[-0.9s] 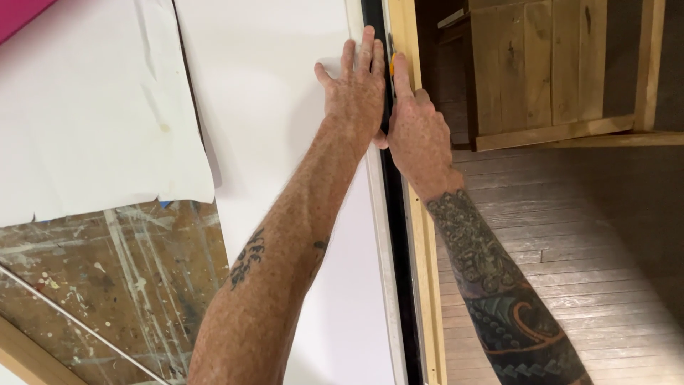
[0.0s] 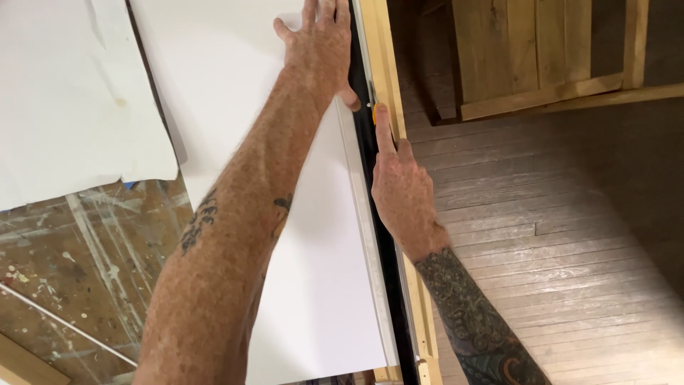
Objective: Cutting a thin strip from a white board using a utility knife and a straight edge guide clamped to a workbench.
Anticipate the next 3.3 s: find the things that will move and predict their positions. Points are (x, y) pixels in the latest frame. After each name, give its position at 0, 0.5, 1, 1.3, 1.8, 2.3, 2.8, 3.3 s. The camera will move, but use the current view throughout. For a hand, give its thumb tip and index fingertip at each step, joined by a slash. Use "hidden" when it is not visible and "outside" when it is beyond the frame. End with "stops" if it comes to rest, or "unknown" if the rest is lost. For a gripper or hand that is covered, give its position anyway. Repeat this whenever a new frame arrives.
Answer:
yellow utility knife: (376, 114) (387, 173) (392, 206) (392, 210) (390, 212) (395, 237) (405, 277) (411, 321)
right hand: (381, 157)/(381, 108) (392, 217)/(390, 168) (395, 249)/(393, 204) (394, 249)/(395, 202) (394, 245)/(394, 203) (399, 276)/(401, 228) (407, 307)/(410, 275) (414, 349)/(418, 321)

